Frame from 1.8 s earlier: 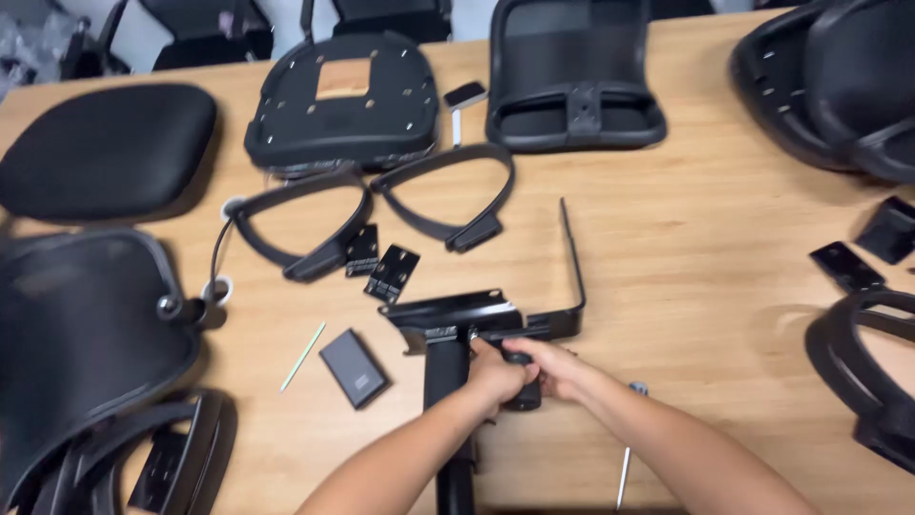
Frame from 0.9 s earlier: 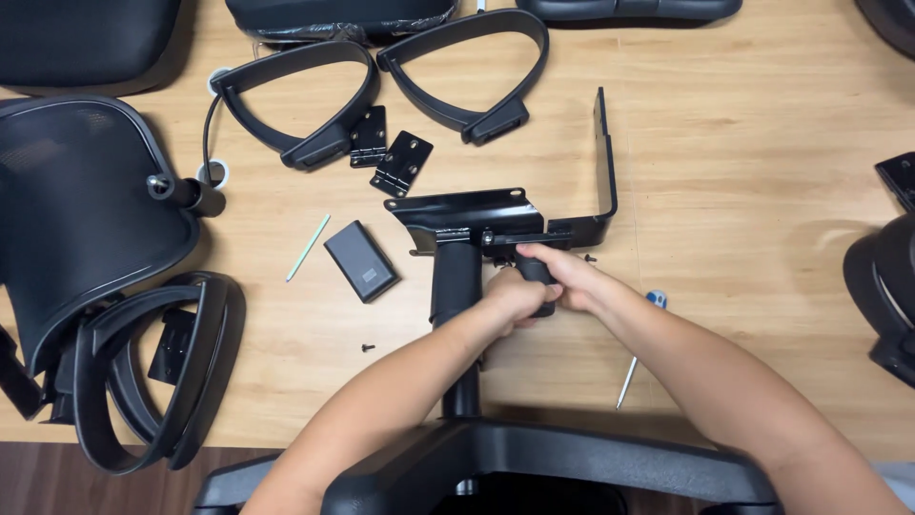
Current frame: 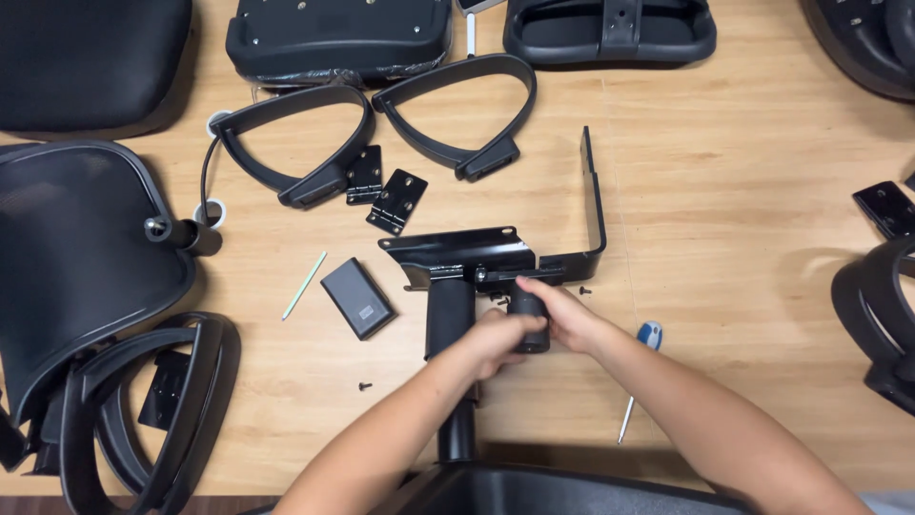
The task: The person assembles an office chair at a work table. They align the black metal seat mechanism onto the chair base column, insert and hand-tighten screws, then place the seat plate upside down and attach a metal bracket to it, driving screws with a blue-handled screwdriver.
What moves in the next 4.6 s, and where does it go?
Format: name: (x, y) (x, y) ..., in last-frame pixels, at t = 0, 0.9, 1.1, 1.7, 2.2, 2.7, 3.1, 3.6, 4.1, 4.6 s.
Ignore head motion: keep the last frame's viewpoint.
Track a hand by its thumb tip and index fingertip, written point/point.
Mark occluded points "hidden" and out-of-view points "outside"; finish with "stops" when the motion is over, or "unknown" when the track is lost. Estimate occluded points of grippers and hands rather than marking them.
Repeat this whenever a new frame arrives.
black chair base with column and seat mechanism: (450, 326) (450, 326) (450, 326) (450, 326) (440, 304) (400, 333) (352, 393) outside outside outside
black cylindrical tension knob: (529, 318) (532, 298) (528, 297) (533, 296) (527, 297) (498, 308) (469, 317) (472, 408) outside (591, 391)
left hand: (546, 323)/(535, 327) (551, 307)/(530, 316) (547, 303)/(530, 302) (542, 293)/(511, 279) (483, 212)/(462, 216) (449, 225)/(425, 233) (411, 235)/(380, 246) (384, 371)/(343, 375) outside outside
right hand: (520, 278)/(516, 298) (524, 262)/(518, 279) (530, 258)/(520, 280) (526, 257)/(518, 278) (520, 249)/(507, 273) (485, 267)/(474, 281) (456, 268)/(446, 282) (456, 351)/(445, 365) (508, 453)/(473, 456) (617, 310)/(562, 298)

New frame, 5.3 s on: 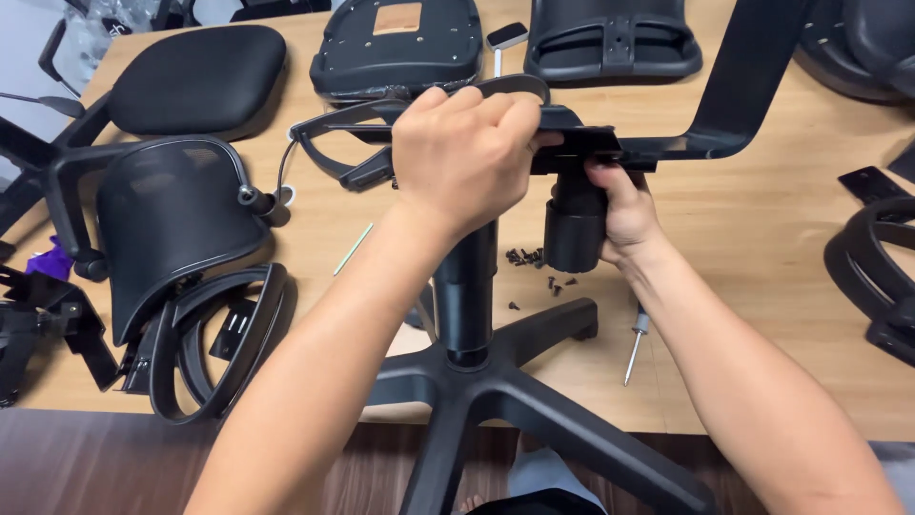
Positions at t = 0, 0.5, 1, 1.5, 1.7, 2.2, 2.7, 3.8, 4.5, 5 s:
black chair base with column and seat mechanism: (466, 279) (497, 293) (531, 220) (525, 199) (520, 206) (510, 218) (501, 230) (510, 254) (504, 262) (508, 273)
black cylindrical tension knob: (575, 226) (608, 249) (604, 200) hidden hidden hidden hidden hidden hidden hidden
left hand: (542, 123)/(511, 131) (577, 176)/(573, 185) (578, 134)/(578, 136) (564, 168)/(567, 159) (564, 169)/(570, 159) (573, 268)/(589, 273) (616, 225)/(610, 214) (621, 261)/(608, 254) (571, 270)/(560, 258) (540, 280)/(525, 254)
right hand: (590, 162)/(569, 163) (644, 200)/(617, 183) (643, 161)/(621, 149) (620, 177)/(616, 153) (636, 180)/(632, 163) (666, 184)/(658, 166) (623, 237)/(616, 205) (609, 240)/(610, 215) (599, 235)/(599, 229) (599, 244)/(616, 244)

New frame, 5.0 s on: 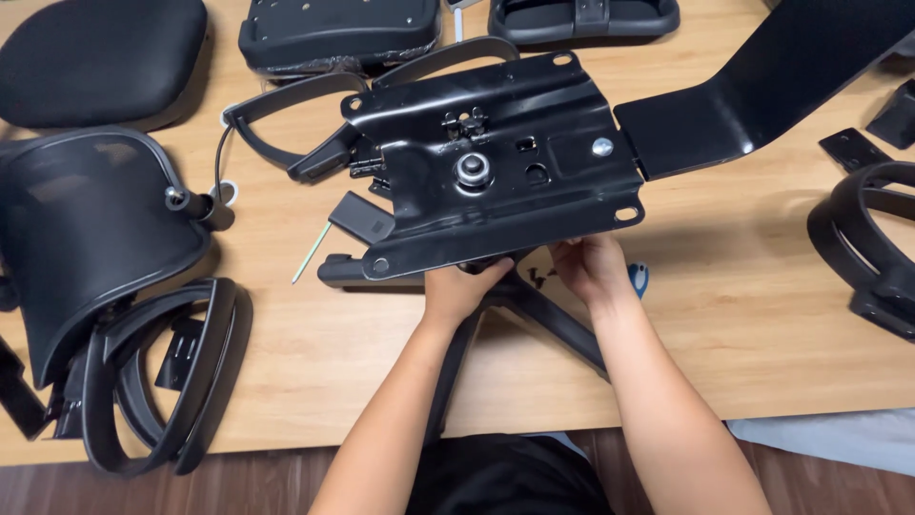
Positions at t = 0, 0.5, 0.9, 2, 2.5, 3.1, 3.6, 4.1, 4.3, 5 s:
black chair base with column and seat mechanism: (475, 260) (472, 258) (477, 259) (476, 236) (460, 183) (450, 206) (471, 217) (472, 243) (472, 249) (466, 251)
black cylindrical tension knob: hidden hidden hidden (581, 178) (577, 142) (570, 137) (574, 163) (552, 211) (548, 222) (545, 226)
left hand: (509, 264)/(491, 238) (486, 303)/(412, 262) (472, 335)/(468, 300) (484, 349)/(429, 297) (494, 155)/(448, 127) (476, 157)/(456, 140) (495, 156)/(482, 159) (494, 185)/(487, 199) (496, 190)/(486, 208) (490, 206)/(481, 234)
right hand: (565, 220)/(582, 219) (573, 209)/(559, 203) (594, 170)/(581, 164) (615, 122)/(580, 136) (591, 105)/(558, 111) (578, 117)/(549, 116) (575, 164)/(553, 163) (557, 219)/(534, 221) (552, 232)/(531, 230) (550, 236)/(530, 236)

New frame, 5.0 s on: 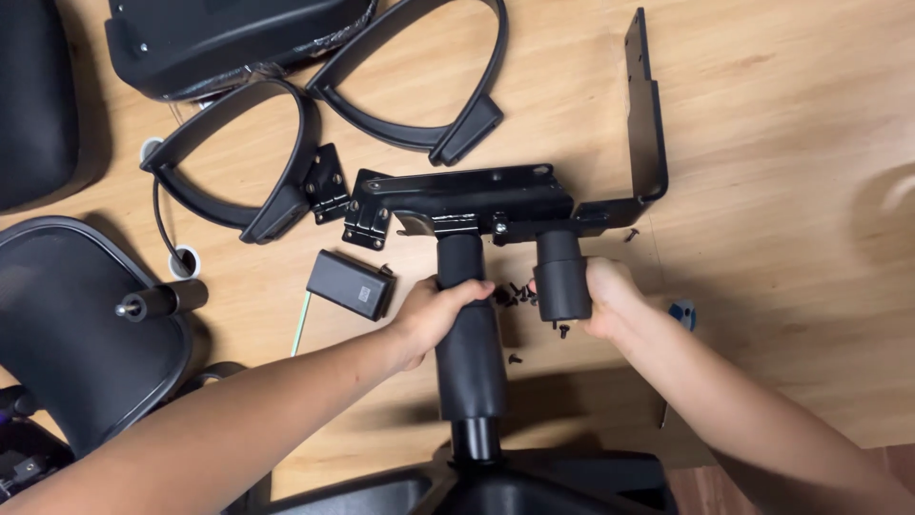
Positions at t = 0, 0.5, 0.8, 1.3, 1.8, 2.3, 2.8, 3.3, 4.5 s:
black chair base with column and seat mechanism: (466, 315) (466, 316) (478, 317) (473, 331) (483, 337) stops
black cylindrical tension knob: (562, 276) (553, 265) (567, 260) (563, 257) (569, 270) stops
small silver screw: hidden hidden hidden hidden (576, 316) (577, 303) (581, 302) stops
left hand: (485, 286)/(480, 297) (481, 282)/(481, 298) (489, 272)/(492, 288) (499, 269)/(435, 250) (550, 312)/(549, 269) (563, 320)/(557, 320) (579, 316)/(594, 318) (579, 298)/(591, 314) (579, 310)/(596, 314)
right hand: (569, 262)/(542, 265) (572, 250)/(543, 252) (597, 234)/(571, 238) (600, 312)/(598, 305) (576, 327)/(580, 318) (579, 317)/(580, 307) (585, 313)/(586, 305) (587, 309)/(594, 302) (588, 306)/(594, 299)

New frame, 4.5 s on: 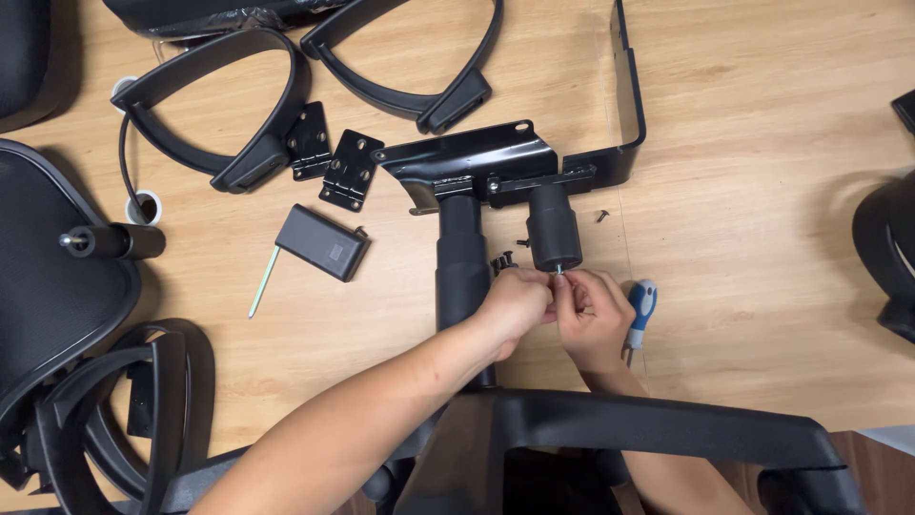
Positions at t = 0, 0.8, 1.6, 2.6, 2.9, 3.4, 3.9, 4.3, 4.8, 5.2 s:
blue-handled screwdriver: (635, 335) (635, 335) (635, 335) (635, 335) (635, 335) (628, 320) (623, 310) (622, 301) (632, 304) (587, 361)
left hand: (552, 283)/(568, 289) (548, 228)/(548, 242) (551, 231)/(550, 238) (551, 230)/(550, 237) (550, 230)/(550, 238) (551, 231)/(550, 237) (555, 237)/(554, 243) stops
right hand: (561, 277)/(568, 270) (566, 270)/(546, 284) (554, 275)/(559, 276) (548, 275)/(567, 270) (551, 273)/(560, 278) (605, 280)/(639, 256) (607, 297)/(637, 265) (612, 260)/(637, 236) (687, 296)/(669, 295) (625, 370)/(606, 354)

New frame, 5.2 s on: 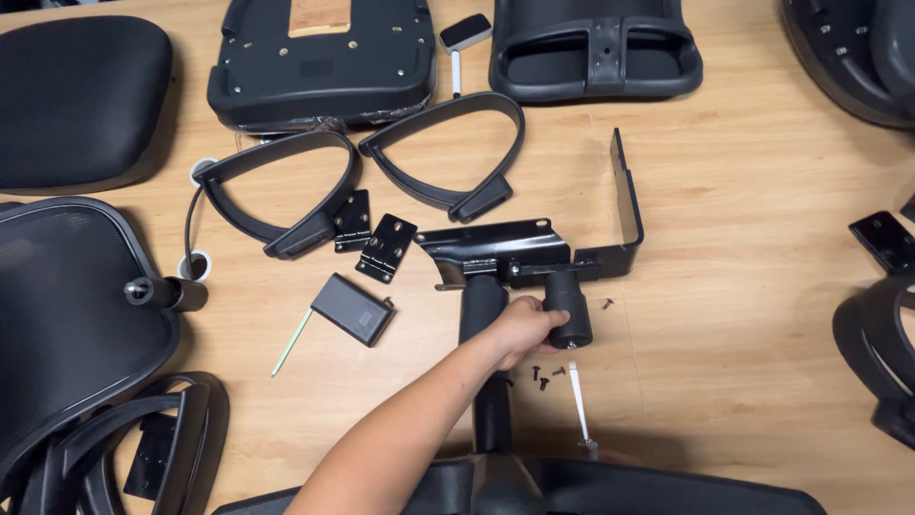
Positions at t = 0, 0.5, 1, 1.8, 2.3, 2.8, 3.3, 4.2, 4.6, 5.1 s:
blue-handled screwdriver: (588, 443) (588, 438) (603, 436) (639, 410) (638, 393) (605, 423) (595, 419) (595, 419) (595, 432) (597, 449)
right hand: (626, 456)/(606, 440) (625, 486)/(600, 470) (627, 466)/(607, 452) (641, 431)/(661, 437) (659, 413)/(654, 416) (628, 461)/(610, 447) (600, 457)/(592, 446) (604, 457)/(592, 449) (608, 462)/(592, 453) (608, 468)/(587, 463)

